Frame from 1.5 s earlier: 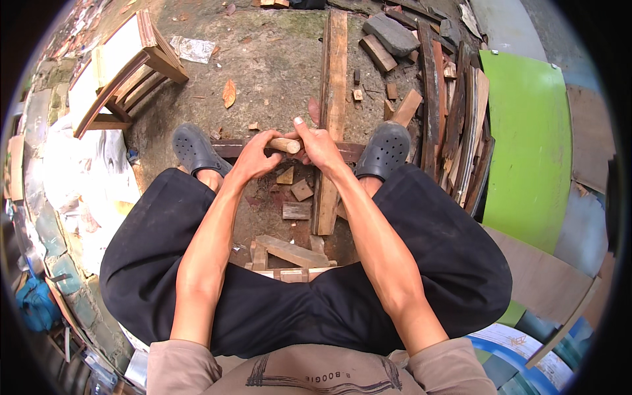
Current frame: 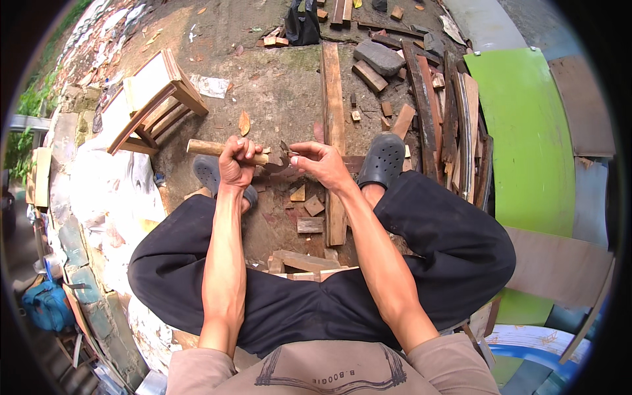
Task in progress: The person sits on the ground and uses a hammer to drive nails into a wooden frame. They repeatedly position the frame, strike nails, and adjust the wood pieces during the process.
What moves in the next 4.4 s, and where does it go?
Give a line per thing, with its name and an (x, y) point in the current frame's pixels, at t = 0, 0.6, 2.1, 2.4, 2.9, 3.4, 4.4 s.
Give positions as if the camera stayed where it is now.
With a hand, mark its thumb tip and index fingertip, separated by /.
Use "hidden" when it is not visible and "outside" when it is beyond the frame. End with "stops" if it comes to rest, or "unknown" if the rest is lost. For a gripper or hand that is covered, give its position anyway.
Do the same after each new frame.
claw hammer with wooden handle: (247, 153) (263, 169) (316, 200) (309, 197) (304, 200) (308, 197) (282, 176)
small metal nail: (287, 152) hidden (346, 181) (343, 185) (342, 186) (336, 183) hidden
left hand: (241, 139)/(233, 153) (286, 160)/(279, 171) (343, 184)/(341, 175) (335, 185)/(336, 180) (332, 188)/(333, 177) (332, 186)/(329, 182) (301, 159)/(298, 169)
right hand: (293, 160)/(291, 148) (316, 170)/(313, 160) (351, 188)/(352, 182) (351, 188)/(348, 188) (358, 184)/(345, 190) (344, 188)/(341, 185) (421, 190)/(416, 192)

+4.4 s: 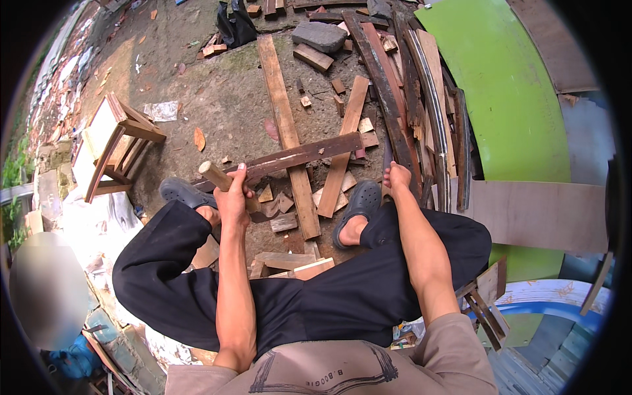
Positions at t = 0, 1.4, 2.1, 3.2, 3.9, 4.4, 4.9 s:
claw hammer with wooden handle: (229, 186) (316, 147) (317, 149) (360, 163) (365, 157) stops
left hand: (243, 165)/(245, 174) (332, 143)/(321, 144) (331, 143)/(317, 143) (368, 164)/(363, 155) (319, 152)/(312, 152) (311, 146)/(301, 147) (321, 160)/(323, 152)
right hand: (392, 162)/(388, 164) (340, 220)/(342, 207) (355, 171)/(361, 163) (369, 145)/(382, 155) (359, 152)/(364, 149) (369, 142)/(374, 143) (374, 141)/(374, 142)

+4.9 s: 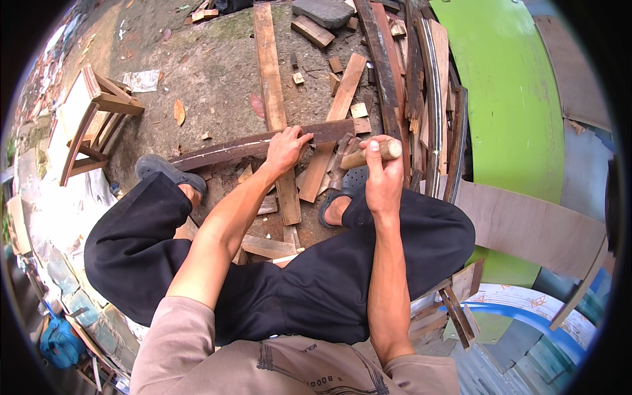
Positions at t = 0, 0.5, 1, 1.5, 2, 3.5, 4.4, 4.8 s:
claw hammer with wooden handle: (361, 157) (357, 159) (343, 158) (285, 141) (289, 131) (323, 138) (317, 137) (370, 137)
left hand: (308, 145)/(310, 136) (310, 139)/(306, 134) (273, 140)/(270, 123) (251, 158)/(239, 134) (250, 163)/(238, 134) (306, 160)/(300, 143) (300, 156)/(299, 138) (317, 148)/(317, 120)
right hand: (372, 141)/(371, 141) (366, 144)/(364, 144) (336, 142)/(340, 158) (276, 139)/(287, 138) (279, 125)/(288, 134) (349, 100)/(349, 114) (335, 108)/(333, 115) (400, 100)/(398, 110)

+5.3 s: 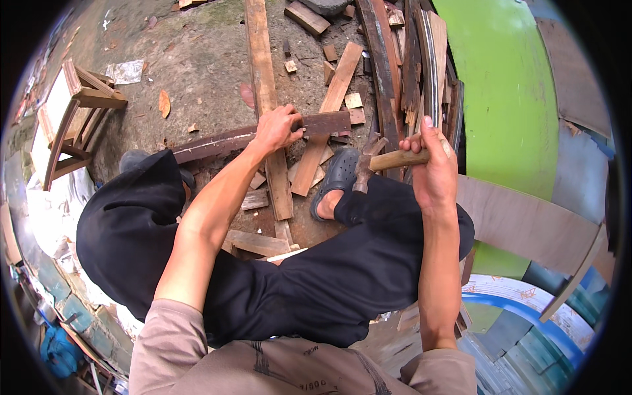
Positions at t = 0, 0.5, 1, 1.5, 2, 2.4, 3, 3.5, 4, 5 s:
claw hammer with wooden handle: (393, 159) (380, 151) (390, 148) (380, 152) (381, 150) (378, 148) (322, 149) (307, 170) (312, 120) (316, 129)
dark brown wooden beam: (261, 134) (262, 135) (261, 135) (262, 135) (263, 133) (264, 134) (256, 135) (256, 135) (246, 136) (253, 134)
left hand: (299, 132)/(298, 121) (298, 128)/(300, 119) (303, 132)/(303, 124) (301, 130)/(298, 125) (300, 132)/(298, 124) (298, 129)/(298, 121) (299, 127)/(298, 145) (287, 149)/(293, 161) (252, 152)/(237, 131) (256, 156)/(238, 130)
right hand: (429, 119)/(422, 140) (403, 112)/(395, 135) (414, 114)/(401, 130) (399, 116)/(388, 137) (395, 115)/(385, 138) (392, 113)/(381, 138) (381, 119)/(362, 135) (321, 180)/(331, 163) (314, 138)/(330, 136) (313, 141)/(324, 148)

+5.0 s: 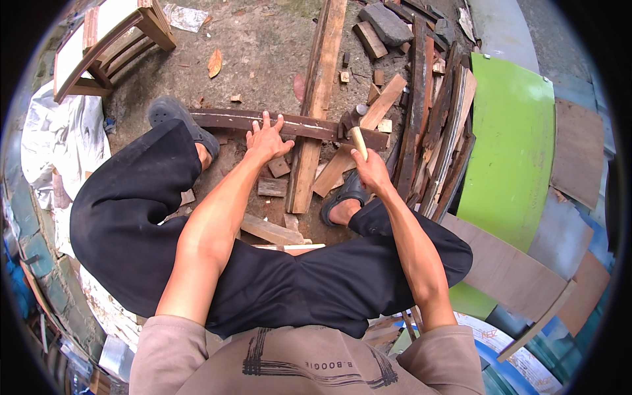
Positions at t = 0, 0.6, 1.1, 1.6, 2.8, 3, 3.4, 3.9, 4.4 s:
claw hammer with wooden handle: (357, 138) (361, 125) (353, 130) (338, 149) (357, 134) (355, 142) (355, 139) (352, 143) (349, 145)
right hand: (353, 148)/(358, 158) (357, 139)/(365, 149) (348, 146)/(359, 151) (345, 164)/(360, 160) (354, 148)/(365, 152) (353, 153)/(366, 158) (354, 151)/(367, 153) (354, 156)/(368, 156) (352, 160)/(365, 161)

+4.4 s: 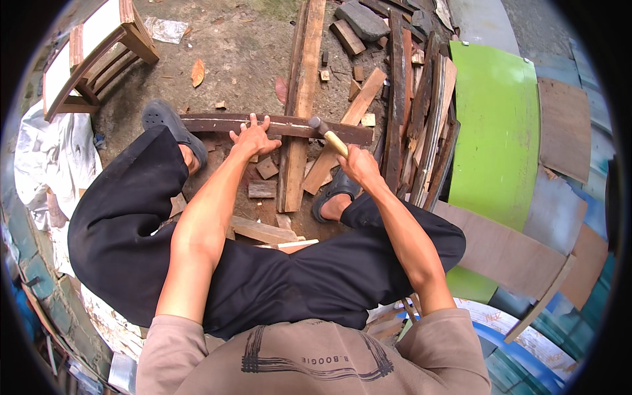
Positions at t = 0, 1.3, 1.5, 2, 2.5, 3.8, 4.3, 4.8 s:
claw hammer with wooden handle: (334, 141) (407, 122) (406, 124) (410, 121) (413, 124) stops
right hand: (337, 156)/(351, 156) (409, 147)/(420, 151) (408, 147)/(419, 150) (409, 145)/(420, 148) stops

